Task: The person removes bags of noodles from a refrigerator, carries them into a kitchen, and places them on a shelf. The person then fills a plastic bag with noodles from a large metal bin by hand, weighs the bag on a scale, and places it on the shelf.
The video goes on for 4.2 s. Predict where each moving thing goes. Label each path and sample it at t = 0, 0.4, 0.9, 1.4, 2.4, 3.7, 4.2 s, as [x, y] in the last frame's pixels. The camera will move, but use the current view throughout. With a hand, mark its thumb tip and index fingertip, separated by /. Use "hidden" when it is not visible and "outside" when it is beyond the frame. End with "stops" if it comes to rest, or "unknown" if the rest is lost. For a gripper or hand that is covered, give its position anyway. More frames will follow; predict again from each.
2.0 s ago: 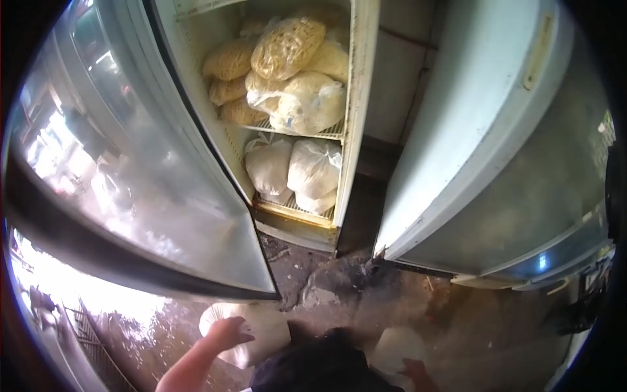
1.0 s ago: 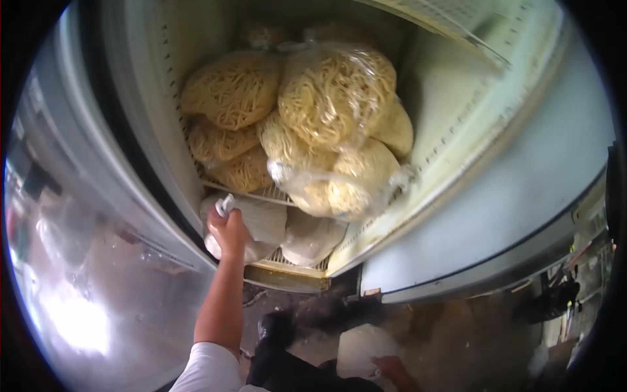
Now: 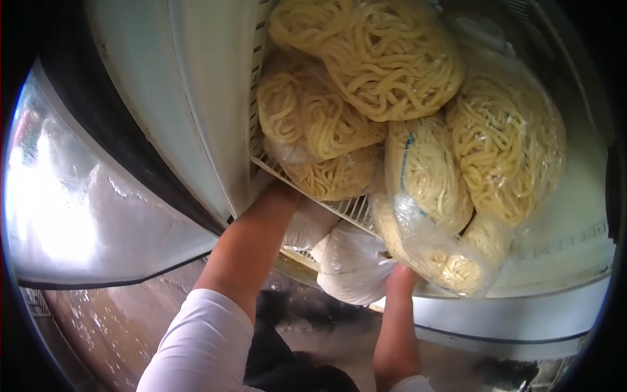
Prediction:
white tied bag of noodles: [309, 223] [305, 222] [312, 209] [322, 214] [300, 214] stops
white tied bag of noodles: [353, 265] [361, 257] [377, 241] [380, 232] [378, 248] stops
glass refrigerator door: [88, 216] [88, 216] [88, 216] [88, 216] [90, 198] [413, 384] [483, 189]
left hand: [336, 145]/[323, 117] [339, 145]/[327, 117] [340, 167]/[331, 135] [344, 189]/[331, 161] [44, 294]/[43, 286] outside outside
right hand: [406, 242]/[413, 231] [407, 207]/[418, 198] [405, 178]/[416, 168] [398, 168]/[410, 157] [345, 309]/[369, 285] outside outside

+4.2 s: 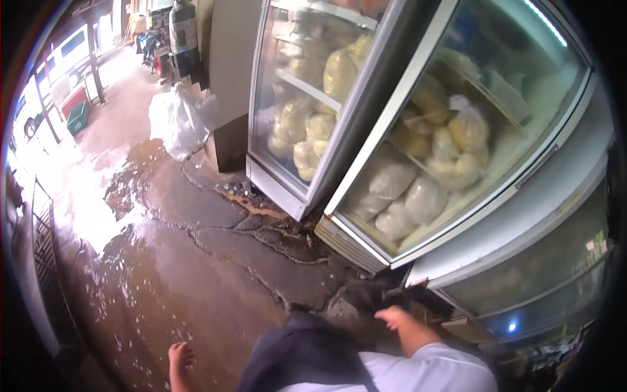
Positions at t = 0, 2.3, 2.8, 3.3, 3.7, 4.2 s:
left hand: [186, 343]/[186, 343] [141, 74]/[142, 76] [162, 85]/[160, 86] [250, 29]/[250, 30] [236, 45]/[238, 47] [282, 33]/[281, 33]
right hand: [376, 312]/[384, 316] [175, 111]/[176, 114] [220, 73]/[220, 75] [253, 73]/[252, 78] [290, 41]/[289, 43] [310, 44]/[309, 48]

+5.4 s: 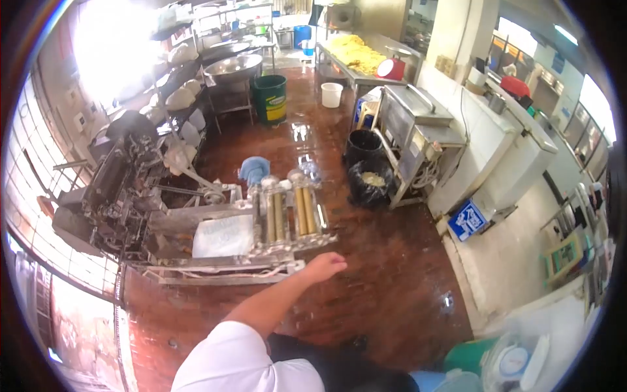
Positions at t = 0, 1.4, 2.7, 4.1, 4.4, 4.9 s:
clear tied bag of yellow noodles: hidden hidden [183, 45] [148, 74] [172, 65] [197, 84]
left hand: [345, 266]/[341, 264] [343, 144]/[339, 150] [193, 55]/[190, 58] [144, 63]/[140, 67] [165, 52]/[162, 57] [187, 89]/[185, 91]
right hand: [396, 388]/[392, 388] [407, 159]/[409, 162] [279, 79]/[280, 79] [267, 91]/[268, 93] [267, 88]/[269, 90] [271, 91]/[273, 93]

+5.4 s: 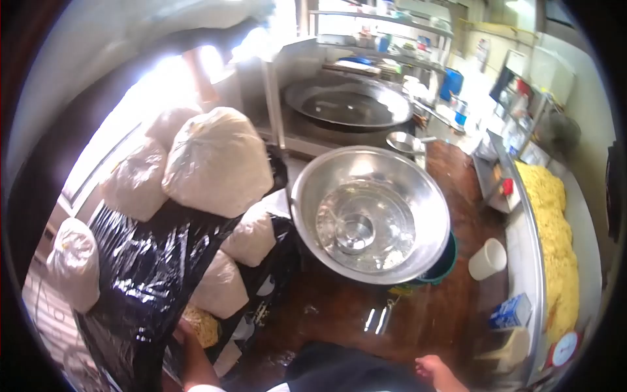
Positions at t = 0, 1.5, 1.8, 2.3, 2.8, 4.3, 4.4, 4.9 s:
left hand: [174, 311]/[165, 311] [472, 224]/[470, 227] [477, 213]/[474, 216] [460, 178]/[455, 180] [470, 125]/[467, 127] [412, 90]/[411, 92] stops
right hand: [417, 357]/[417, 362] [522, 261]/[519, 265] [516, 230]/[513, 234] [497, 176]/[495, 180] [488, 154]/[486, 157] [480, 138]/[480, 142] stops

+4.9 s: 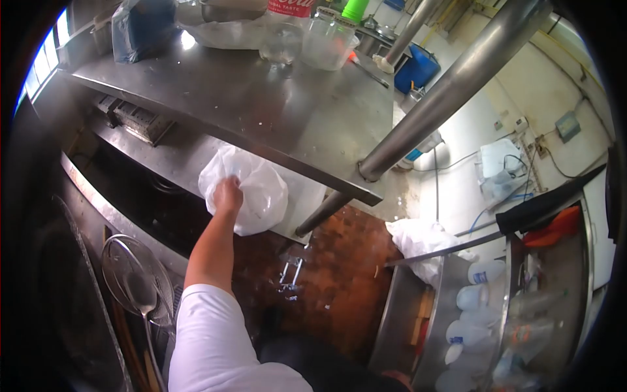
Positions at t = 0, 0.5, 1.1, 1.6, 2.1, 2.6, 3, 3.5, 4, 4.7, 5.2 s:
thin translucent plastic bag: [225, 170] [219, 192] outside outside [456, 384] outside outside outside hidden hidden hidden
left hand: [236, 181]/[236, 181] [227, 187]/[227, 167] [423, 379]/[425, 371] [447, 380]/[441, 377] outside [304, 353]/[312, 337] [328, 355]/[329, 349] outside unknown
right hand: [385, 373]/[382, 372] [383, 367]/[381, 368] outside/[430, 387] outside [471, 389]/[469, 383] outside/[470, 390] outside outside unknown

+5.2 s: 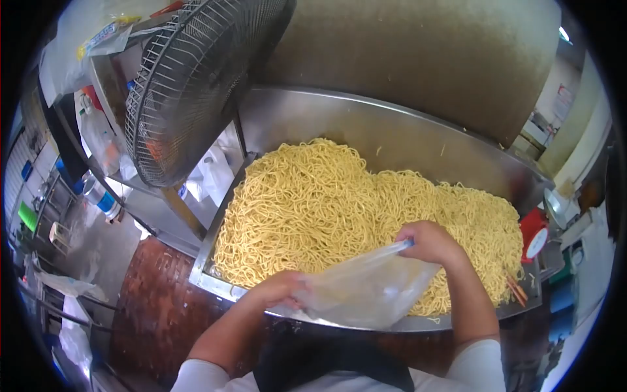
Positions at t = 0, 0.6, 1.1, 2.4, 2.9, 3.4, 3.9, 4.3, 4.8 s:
thin translucent plastic bag: [362, 289] [365, 269] [358, 275] [326, 298] [301, 292] [322, 282] [360, 283] [305, 258] [259, 295]
bunch of loose yellow noodles: hidden [323, 184] [317, 190] [325, 256] [326, 230] [362, 227] [329, 206] [316, 150] [303, 226]
left hand: [308, 277]/[313, 276] [321, 243]/[333, 244] [308, 257]/[317, 257] [270, 263]/[270, 270] [318, 218]/[305, 196] [343, 217]/[333, 195] [330, 207]/[329, 167] [288, 194]/[285, 156] [232, 275]/[232, 259]
right hand: [402, 251]/[401, 240] [326, 192]/[316, 163] [316, 184]/[314, 171] [345, 241]/[335, 230] [299, 273]/[295, 265] [388, 246]/[388, 233] [332, 163]/[335, 155] [345, 97]/[345, 88] [366, 174]/[361, 162]

